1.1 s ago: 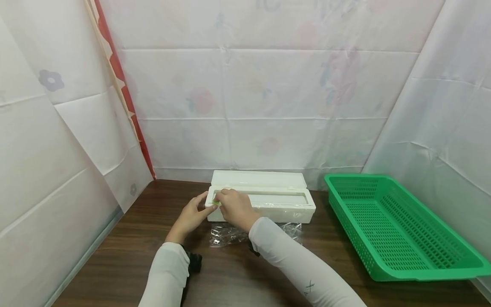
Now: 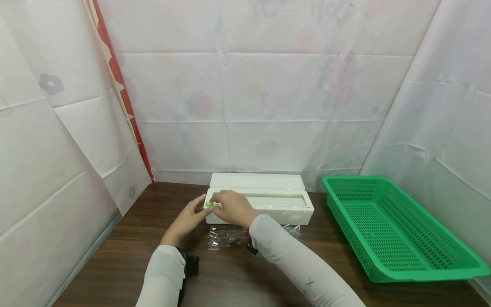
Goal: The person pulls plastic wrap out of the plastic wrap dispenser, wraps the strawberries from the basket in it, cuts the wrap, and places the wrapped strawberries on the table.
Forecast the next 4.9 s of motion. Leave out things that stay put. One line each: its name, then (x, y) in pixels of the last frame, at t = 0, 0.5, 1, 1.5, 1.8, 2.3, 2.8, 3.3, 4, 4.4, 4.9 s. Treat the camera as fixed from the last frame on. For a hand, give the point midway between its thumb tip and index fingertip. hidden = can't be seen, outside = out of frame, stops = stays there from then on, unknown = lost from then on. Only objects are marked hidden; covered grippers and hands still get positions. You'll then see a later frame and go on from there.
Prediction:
red strawberry: (249, 233) (249, 233) (249, 233) (249, 233) (249, 233) (249, 233) (259, 233) (259, 235) (261, 250) stops
sheet of clear plastic wrap: (243, 235) (243, 235) (243, 235) (254, 228) (256, 229) (257, 231) (258, 231) (259, 233) (260, 244) (260, 248) (262, 250)
left hand: (203, 201) (201, 194) (206, 189) (234, 204) (240, 217) (242, 229) (246, 231) (246, 235) (250, 253) (252, 258) (254, 257)
right hand: (206, 205) (220, 186) (244, 186) (252, 203) (258, 213) (260, 227) (258, 233) (259, 234) (262, 245) (264, 247) (265, 247)

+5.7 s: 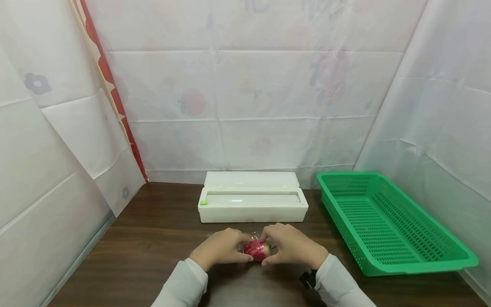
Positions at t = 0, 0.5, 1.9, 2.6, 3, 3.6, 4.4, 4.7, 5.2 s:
red strawberry: (258, 250) (257, 247) (255, 244) (256, 246) (255, 244) (255, 244) (256, 244) (256, 245) (257, 237)
sheet of clear plastic wrap: (257, 247) (257, 246) (253, 243) (255, 245) (255, 244) (255, 244) (256, 244) (256, 245) (257, 237)
left hand: (248, 253) (246, 252) (241, 242) (246, 249) (247, 246) (246, 245) (247, 246) (247, 246) (248, 236)
right hand: (256, 255) (256, 251) (254, 241) (254, 241) (254, 237) (252, 243) (253, 242) (252, 243) (254, 238)

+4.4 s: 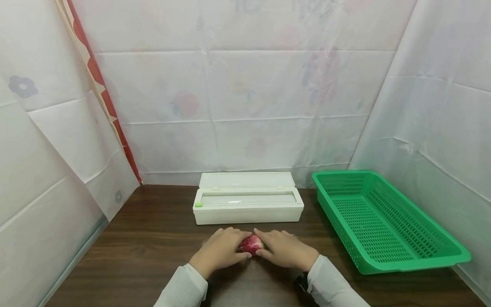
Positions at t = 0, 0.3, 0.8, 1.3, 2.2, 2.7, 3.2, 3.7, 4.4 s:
red strawberry: (252, 245) (252, 246) (253, 238) (253, 227) (251, 210) stops
sheet of clear plastic wrap: (252, 245) (252, 246) (253, 238) (253, 227) (251, 210) (255, 210) stops
left hand: (243, 247) (244, 248) (244, 237) (244, 226) (241, 210) (245, 210) stops
right hand: (249, 243) (248, 244) (250, 239) (256, 228) (259, 207) (258, 215) (257, 222) (242, 229) (266, 211)

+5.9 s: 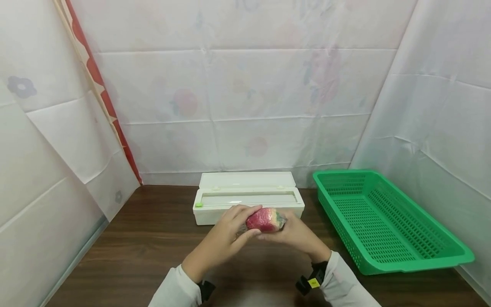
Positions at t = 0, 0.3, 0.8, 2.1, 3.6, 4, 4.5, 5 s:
red strawberry: (264, 219) (261, 216) (259, 216) (260, 207) (254, 212) stops
sheet of clear plastic wrap: (265, 219) (261, 216) (259, 216) (260, 207) (255, 212) stops
left hand: (256, 221) (251, 219) (247, 216) (243, 209) (246, 215) (251, 215) (248, 210) (246, 210)
right hand: (250, 228) (247, 223) (253, 216) (256, 206) (250, 210) (250, 213) (250, 211) (248, 219)

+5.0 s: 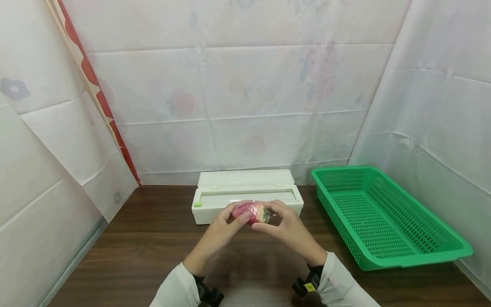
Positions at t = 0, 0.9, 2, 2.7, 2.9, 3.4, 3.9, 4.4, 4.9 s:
left hand: (245, 209) (245, 209) (242, 204) (241, 212) (240, 215) (239, 218) (233, 219) stops
right hand: (247, 217) (254, 203) (255, 204) (259, 210) (258, 210) (256, 215) stops

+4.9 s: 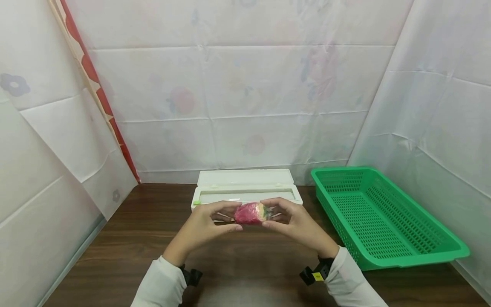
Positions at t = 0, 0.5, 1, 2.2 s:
red strawberry: (251, 213) (248, 216) (250, 227) (250, 242)
sheet of clear plastic wrap: (251, 213) (248, 216) (250, 227) (250, 242)
left hand: (235, 218) (236, 221) (236, 231) (236, 246)
right hand: (255, 217) (252, 219) (252, 230) (250, 243)

